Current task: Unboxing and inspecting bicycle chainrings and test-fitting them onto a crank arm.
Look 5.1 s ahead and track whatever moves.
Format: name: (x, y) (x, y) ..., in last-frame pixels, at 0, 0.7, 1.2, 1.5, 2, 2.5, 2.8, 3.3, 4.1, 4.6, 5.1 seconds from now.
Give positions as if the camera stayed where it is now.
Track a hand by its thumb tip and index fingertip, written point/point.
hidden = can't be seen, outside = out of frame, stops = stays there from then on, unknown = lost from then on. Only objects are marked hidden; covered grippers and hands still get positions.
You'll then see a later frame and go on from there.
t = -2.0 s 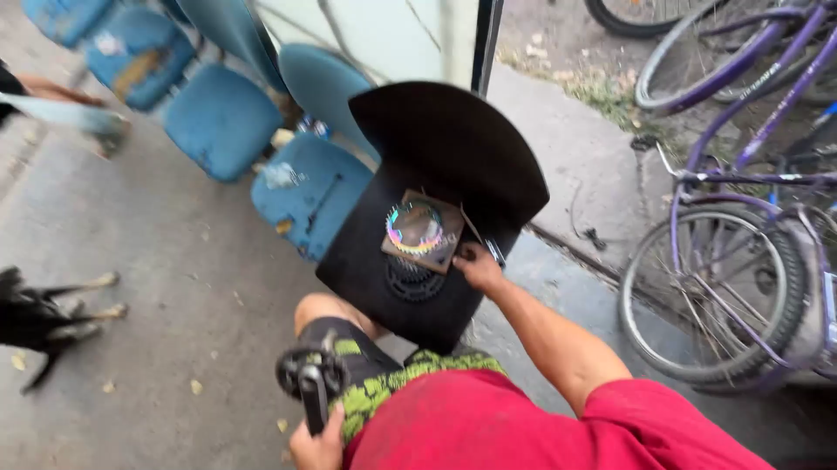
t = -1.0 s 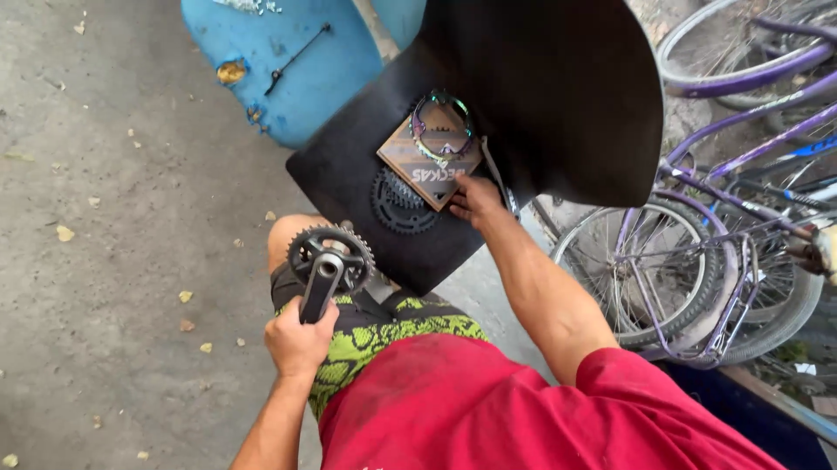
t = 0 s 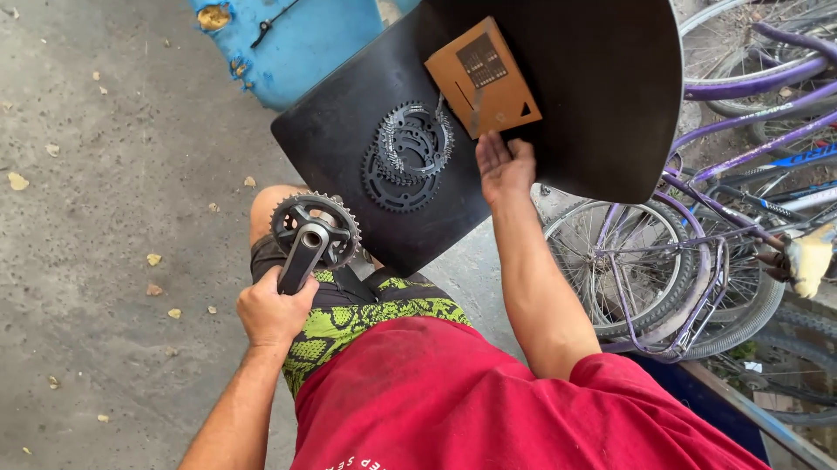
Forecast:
crank arm with spindle and gears: (314, 236) (314, 236) (320, 229) (302, 244) (348, 226) (378, 261) (446, 262) (527, 286) (518, 274) (503, 265) (506, 272)
black chainring with white lettering: (417, 140) (412, 139) (432, 162) (427, 188) (382, 308) (385, 274) (454, 277) (534, 294) (537, 291) (521, 284) (524, 290)
left hand: (306, 275)/(290, 288) (309, 276)/(293, 286) (315, 272)/(299, 285) (322, 294)/(315, 305) (370, 318)/(364, 347) (371, 366)/(383, 368) (432, 355)/(444, 359) (416, 294)/(416, 274) (439, 300)/(433, 293) (448, 316)/(431, 299) (445, 311)/(435, 305)
right hand: (515, 139)/(506, 140) (435, 148)/(448, 140) (465, 172)/(471, 157) (460, 205)/(465, 180) (386, 390)/(383, 348) (502, 372)/(519, 322) (499, 306)/(485, 210) (565, 296)/(572, 227) (533, 335)/(538, 248) (532, 316)/(536, 249) (535, 326)/(542, 249)

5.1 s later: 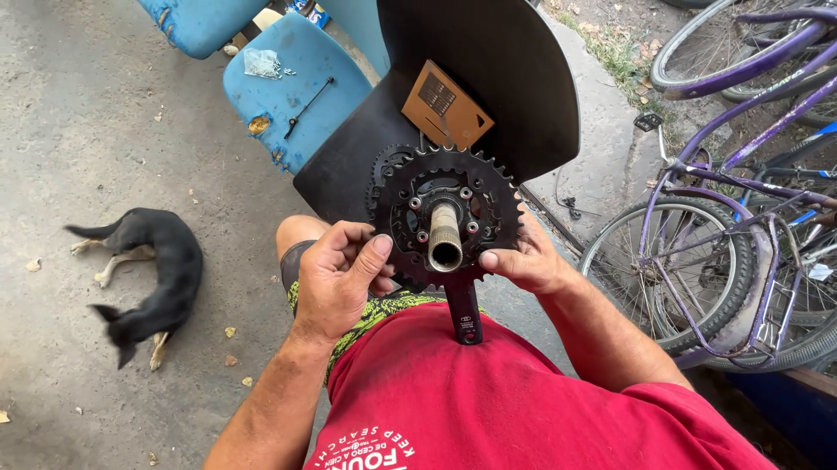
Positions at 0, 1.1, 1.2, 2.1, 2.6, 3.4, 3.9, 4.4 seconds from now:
crank arm with spindle and gears: (443, 217) (537, 242) (549, 251) (548, 260) (479, 203) (449, 225) (459, 227) (461, 221)
black chainring with white lettering: (446, 218) (390, 141) (402, 160) (449, 136) stops
black chainring with white lettering: (404, 177) (404, 177) (404, 177) (393, 178) (357, 167) (441, 214) (453, 220) (456, 216)
left hand: (383, 241)/(380, 244) (370, 138)/(365, 141) (388, 149)/(385, 151) (419, 211)/(412, 196) (303, 192)/(304, 176) (382, 241)/(382, 226) (400, 241)/(392, 233) (405, 244)/(397, 238)
right hand: (477, 257)/(473, 195) (534, 261)/(546, 224) (545, 270)/(557, 235) (553, 277)/(548, 247) (510, 218)/(499, 179) (542, 226)/(479, 194) (507, 236)/(473, 206) (514, 216)/(473, 193)

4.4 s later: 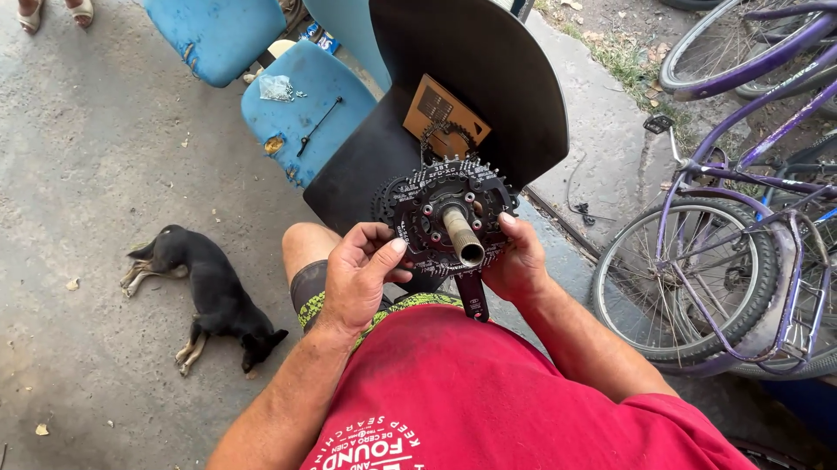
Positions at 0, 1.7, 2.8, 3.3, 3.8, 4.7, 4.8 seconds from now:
crank arm with spindle and gears: (452, 218) (464, 221) (552, 277) (556, 272) (549, 274) (537, 262) (535, 260)
black chainring with white lettering: (451, 215) (439, 238) (448, 149) stops
small black chainring: (411, 192) (411, 192) (411, 192) (403, 195) (388, 193) (383, 158) (383, 158)
large black chainring: (409, 205) (409, 205) (409, 205) (409, 205) (409, 205) (400, 238) (402, 229)
left hand: (400, 242)/(394, 237) (374, 199)/(379, 187) (416, 142)/(405, 143) (387, 205)/(373, 201) (371, 195)/(359, 196) (410, 272)/(413, 249) (410, 253)/(410, 233)
right hand: (503, 211)/(464, 191) (525, 202)/(490, 203) (600, 275)/(574, 261) (604, 272)/(587, 253) (599, 269)/(581, 254) (587, 259)/(564, 240) (585, 257)/(559, 239)

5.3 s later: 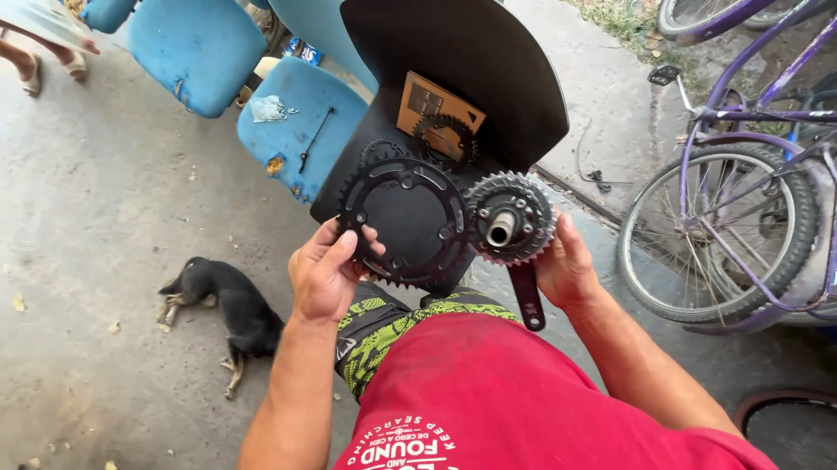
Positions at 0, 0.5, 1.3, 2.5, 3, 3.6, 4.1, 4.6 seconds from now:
crank arm with spindle and gears: (507, 219) (473, 233) (483, 236) (477, 231) (473, 229) (474, 232) (526, 236) (576, 270)
large black chainring: (404, 222) (473, 233) (494, 240) (486, 229) (480, 228) (472, 231) (374, 154) (400, 176)
left hand: (350, 237)/(356, 226) (420, 256)/(421, 243) (437, 250)/(426, 221) (426, 233)/(414, 207) (421, 234)/(410, 207) (418, 243)/(410, 220) (317, 187)/(310, 179) (399, 173)/(374, 173)
right hand: (563, 215)/(524, 200) (556, 234)/(494, 213) (538, 268)/(508, 222) (500, 273)/(497, 224) (501, 273)/(497, 227) (512, 262)/(494, 218) (581, 230)/(537, 211) (627, 272)/(593, 250)

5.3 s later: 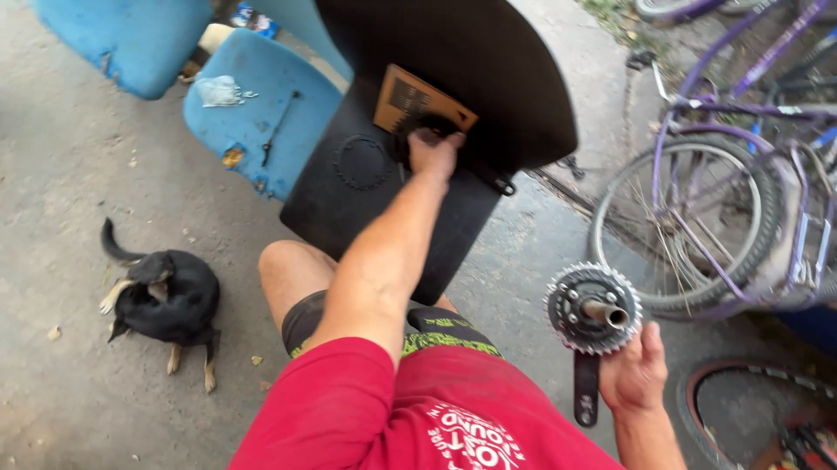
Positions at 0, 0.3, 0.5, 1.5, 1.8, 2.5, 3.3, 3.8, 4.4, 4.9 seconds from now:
crank arm with spindle and gears: (594, 309) (586, 299) (580, 289) (579, 277) (576, 274) (487, 253) (468, 278) (467, 273) stops
black chainring with white lettering: (426, 138) (422, 136) (415, 174) (380, 212) (377, 209) (555, 304) (500, 297) (498, 293) (485, 284) (480, 279)
black chainring with white lettering: (426, 141) (423, 138) (416, 177) (388, 217) stops
left hand: (459, 135)/(432, 132) (463, 122)/(434, 133) (415, 173)/(413, 168) (366, 214)/(344, 202) (362, 207)/(347, 203) (470, 326)/(482, 327) (435, 269)/(423, 241) (446, 261)/(435, 232) (440, 253)/(432, 229) (435, 250)/(426, 227)
right hand: (651, 321)/(602, 292) (647, 309)/(601, 281) (641, 298)/(592, 274) (641, 279)/(608, 248) (632, 278)/(601, 252) (566, 229)/(501, 217) (501, 300)/(485, 253) (510, 313)/(494, 266) (498, 312)/(492, 272) (504, 309)/(492, 270)

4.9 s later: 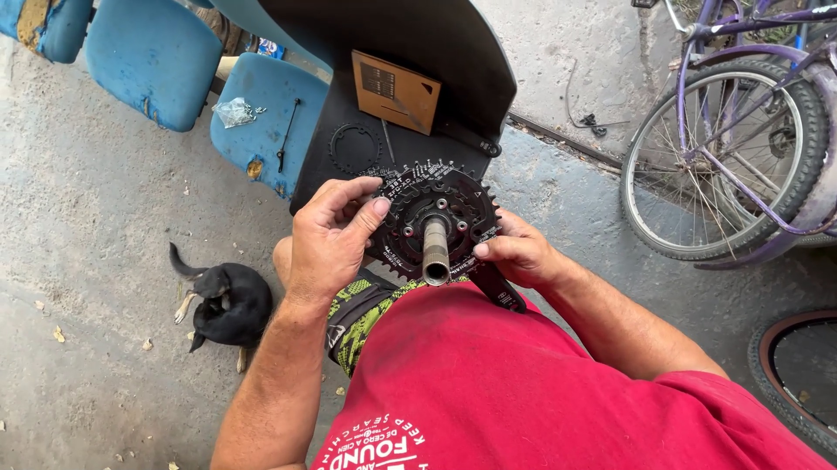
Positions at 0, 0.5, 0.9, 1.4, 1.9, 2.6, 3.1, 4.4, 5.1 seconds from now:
crank arm with spindle and gears: (437, 225) (431, 223) (434, 222) (466, 220) (525, 220) (549, 250) (525, 220) (549, 242) (481, 206)
brown cardboard chainring package: (395, 91) (395, 91) (395, 91) (395, 91) (395, 91) (413, 137) (385, 191) (408, 192) (408, 192)
iridescent rainbow chainring: hidden hidden hidden hidden hidden (399, 81) (399, 81) (402, 79) (397, 176)
black chainring with white lettering: (430, 222) (424, 220) (429, 218) (421, 204) (386, 203) (384, 196) hidden hidden hidden
left hand: (383, 200)/(375, 181) (375, 199)/(367, 181) (378, 199)/(369, 179) (368, 186)/(364, 173) (361, 210)/(351, 204) (378, 144)/(374, 143) (371, 219)/(373, 221) (388, 64)/(386, 70) (354, 205)/(357, 187)
right hand: (477, 256)/(462, 221) (477, 251)/(461, 217) (477, 254)/(457, 219) (503, 212)/(481, 195) (543, 214)/(537, 198) (565, 249)/(561, 229) (543, 214)/(539, 193) (574, 242)/(561, 225) (520, 191)/(486, 179)

